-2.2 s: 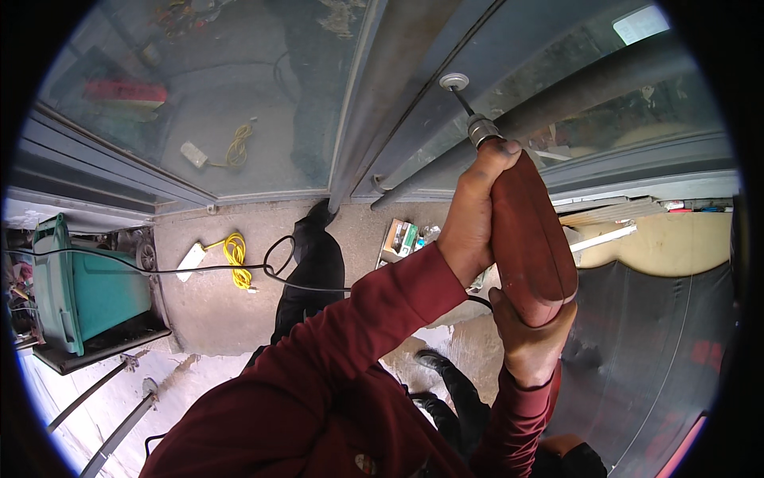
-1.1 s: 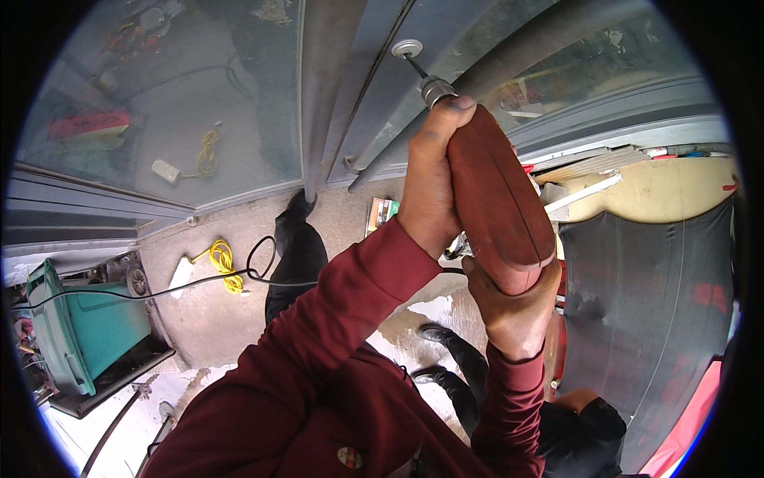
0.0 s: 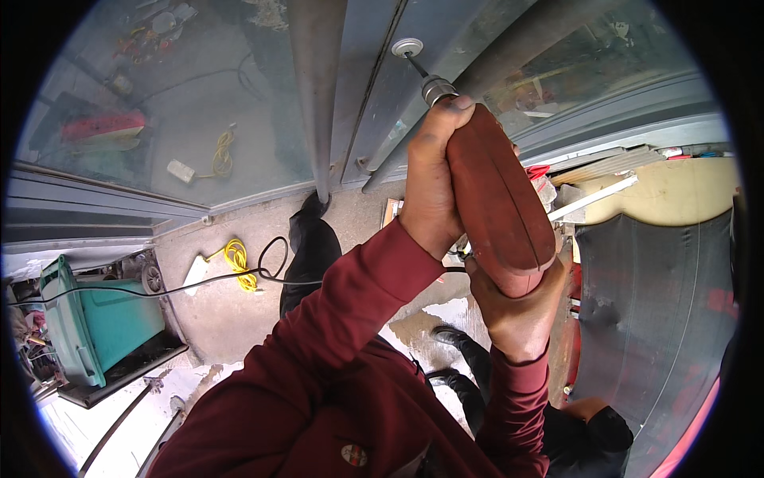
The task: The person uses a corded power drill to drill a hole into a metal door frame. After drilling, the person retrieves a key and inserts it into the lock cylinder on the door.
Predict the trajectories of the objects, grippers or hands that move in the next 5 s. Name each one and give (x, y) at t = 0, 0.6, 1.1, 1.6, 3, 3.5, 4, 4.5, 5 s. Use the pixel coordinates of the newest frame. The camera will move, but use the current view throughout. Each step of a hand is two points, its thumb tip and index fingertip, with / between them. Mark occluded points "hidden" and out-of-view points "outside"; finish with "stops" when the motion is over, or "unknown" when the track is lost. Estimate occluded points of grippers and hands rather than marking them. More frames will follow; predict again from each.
red corded power drill: (492, 186) (470, 188) (454, 198) (435, 203) (393, 296) (369, 299) (402, 274) (422, 237) (423, 217)
left hand: (458, 96)/(493, 127) (432, 100)/(487, 129) (404, 121)/(474, 131) (407, 131)/(460, 159) (416, 267)/(414, 268) (399, 275)/(389, 274) (437, 239)/(427, 238) (456, 188)/(445, 198) (449, 163)/(442, 177)
right hand: (474, 264)/(499, 222) (475, 274)/(496, 223) (469, 276)/(508, 200) (424, 278)/(467, 228) (364, 350)/(385, 316) (341, 351)/(360, 310) (362, 329)/(389, 286) (372, 304)/(400, 267) (377, 283)/(404, 250)

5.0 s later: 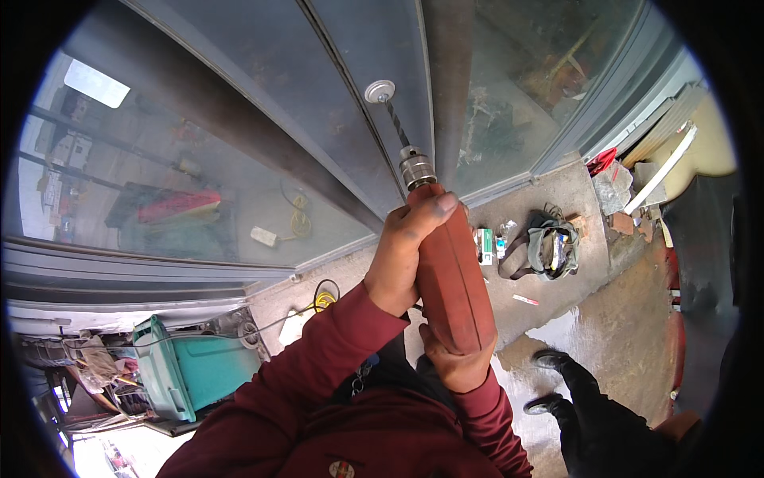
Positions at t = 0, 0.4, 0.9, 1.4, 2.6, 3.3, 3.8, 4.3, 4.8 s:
red corded power drill: (448, 257) (447, 253) (446, 249) (447, 247) (433, 252) (447, 254) (472, 233) (446, 322) (428, 275)
left hand: (444, 199)/(456, 211) (443, 194)/(455, 206) (440, 190)/(451, 201) (440, 190)/(452, 201) (389, 185)/(442, 194) (397, 195)/(453, 201) (429, 182)/(474, 188) (454, 276)/(463, 280) (441, 214)/(450, 234)
right hand: (419, 328)/(443, 292) (422, 329)/(436, 293) (420, 319)/(437, 286) (422, 319)/(438, 282) (457, 320)/(483, 258) (487, 323)/(499, 251) (502, 308)/(521, 244) (414, 380)/(444, 336) (396, 342)/(424, 298)

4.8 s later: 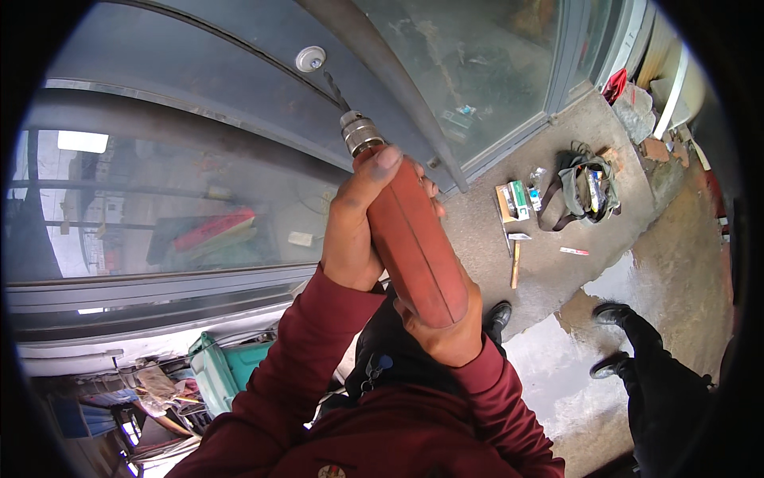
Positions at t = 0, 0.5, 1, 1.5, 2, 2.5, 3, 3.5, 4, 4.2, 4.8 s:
red corded power drill: (403, 223) (405, 202) (404, 196) (407, 193) (407, 192) (403, 190) stops
left hand: (379, 147)/(412, 170) (378, 126)/(400, 146) (378, 126)/(399, 143) (385, 126)/(403, 144) (389, 128)/(399, 144) (392, 133)/(400, 147) stops
right hand: (395, 307)/(418, 254) (402, 290)/(415, 235) (403, 283)/(415, 239) (409, 271)/(407, 223) (402, 255)/(398, 229) (397, 251)/(395, 219) (394, 250)/(391, 218) (391, 249)/(398, 202) stops

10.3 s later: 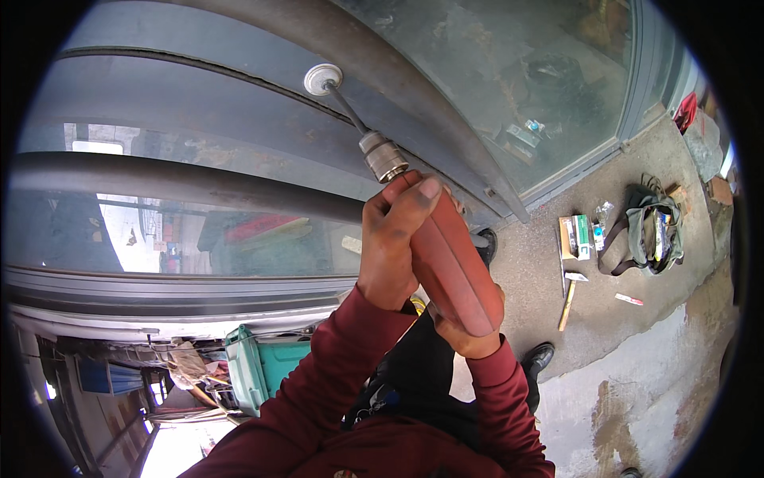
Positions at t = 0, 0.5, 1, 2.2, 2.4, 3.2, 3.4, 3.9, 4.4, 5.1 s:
right hand: (431, 311)/(444, 258) (434, 304)/(446, 253) (435, 298)/(447, 251) (435, 307)/(447, 257) (435, 301)/(447, 253) (434, 289)/(448, 244) (435, 291)/(448, 247) (432, 313)/(449, 261) (433, 311)/(446, 264) (437, 296)/(448, 248)

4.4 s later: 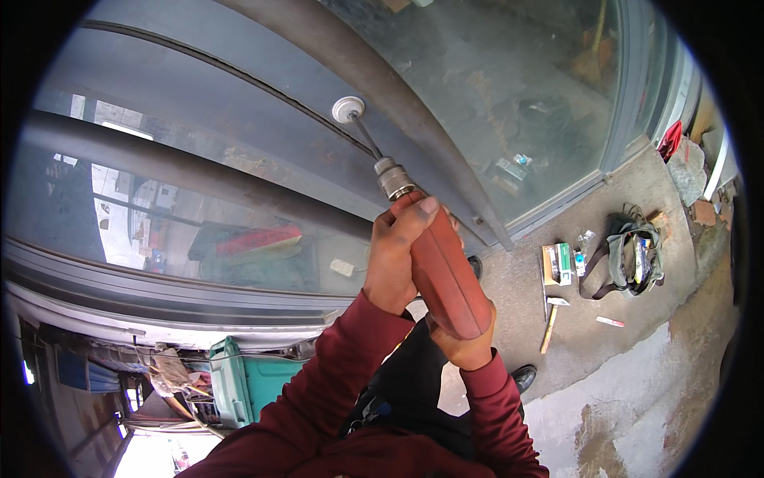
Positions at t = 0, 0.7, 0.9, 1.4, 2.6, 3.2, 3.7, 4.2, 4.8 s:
red corded power drill: (438, 253) (438, 251) (444, 253) (441, 255) (436, 257) (453, 247) (460, 243) (448, 250) (447, 250)
left hand: (424, 200)/(441, 211) (436, 207)/(443, 212) (434, 205)/(444, 212) (426, 199)/(440, 213) (419, 200)/(437, 213) (433, 188)/(448, 201) (437, 185)/(452, 198) (434, 195)/(447, 206) (432, 198)/(446, 209)
right hand: (426, 320)/(439, 279) (429, 309)/(441, 265) (432, 319)/(444, 272) (427, 325)/(444, 276) (424, 329)/(441, 285) (449, 319)/(463, 273) (456, 315)/(468, 273) (444, 315)/(453, 275) (444, 317)/(450, 278)

